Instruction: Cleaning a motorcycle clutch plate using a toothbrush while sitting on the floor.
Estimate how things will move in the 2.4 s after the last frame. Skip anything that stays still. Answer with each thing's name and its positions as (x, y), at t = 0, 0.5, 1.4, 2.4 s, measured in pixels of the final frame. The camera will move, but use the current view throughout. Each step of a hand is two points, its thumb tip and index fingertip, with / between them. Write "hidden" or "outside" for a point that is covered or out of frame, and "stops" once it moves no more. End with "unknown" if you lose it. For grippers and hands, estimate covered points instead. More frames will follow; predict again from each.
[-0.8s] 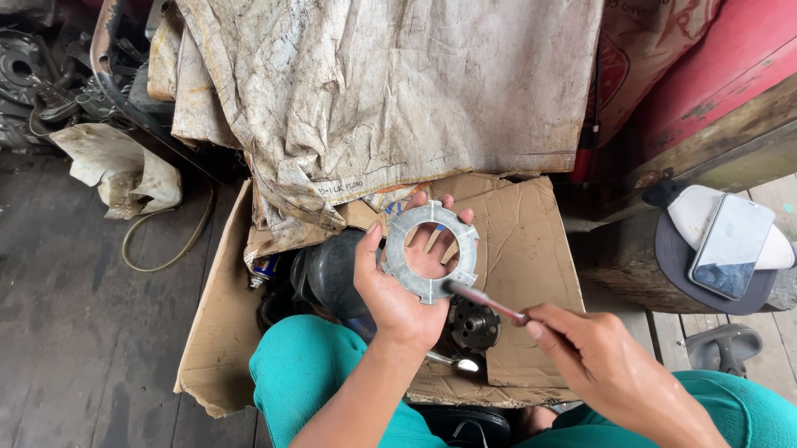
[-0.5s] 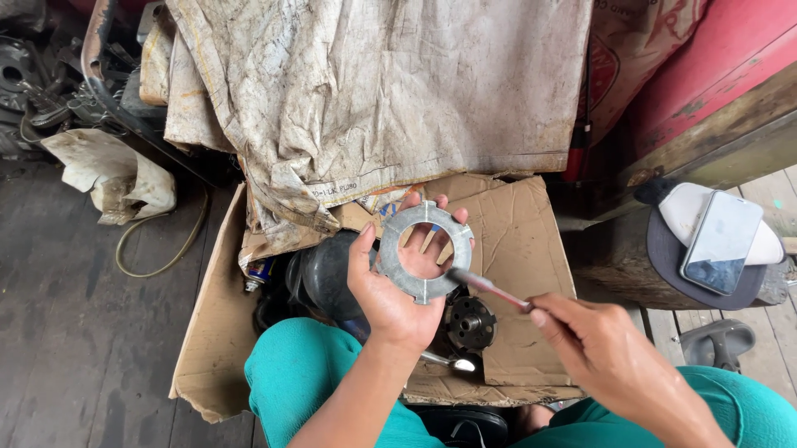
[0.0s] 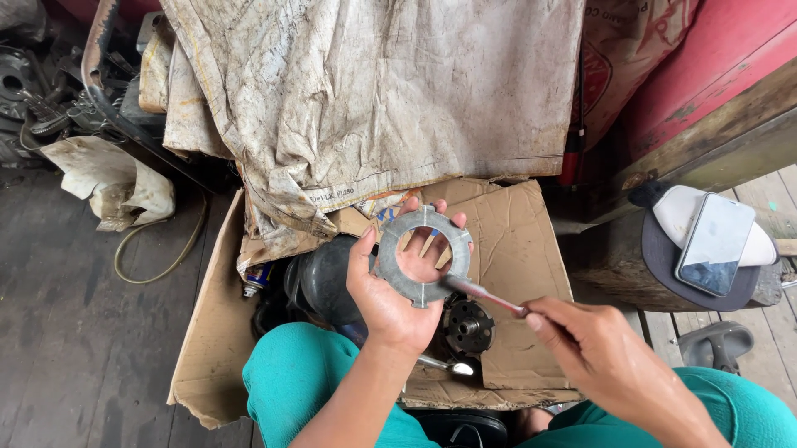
red toothbrush: (498, 301) (504, 294) (514, 287) (513, 303)
left hand: (371, 233)/(413, 202) (371, 234)/(414, 203) (376, 232)/(419, 200) (396, 239)/(431, 210)
right hand: (537, 327)/(528, 326) (542, 323)/(532, 318) (549, 315)/(539, 313) (556, 326)/(547, 329)

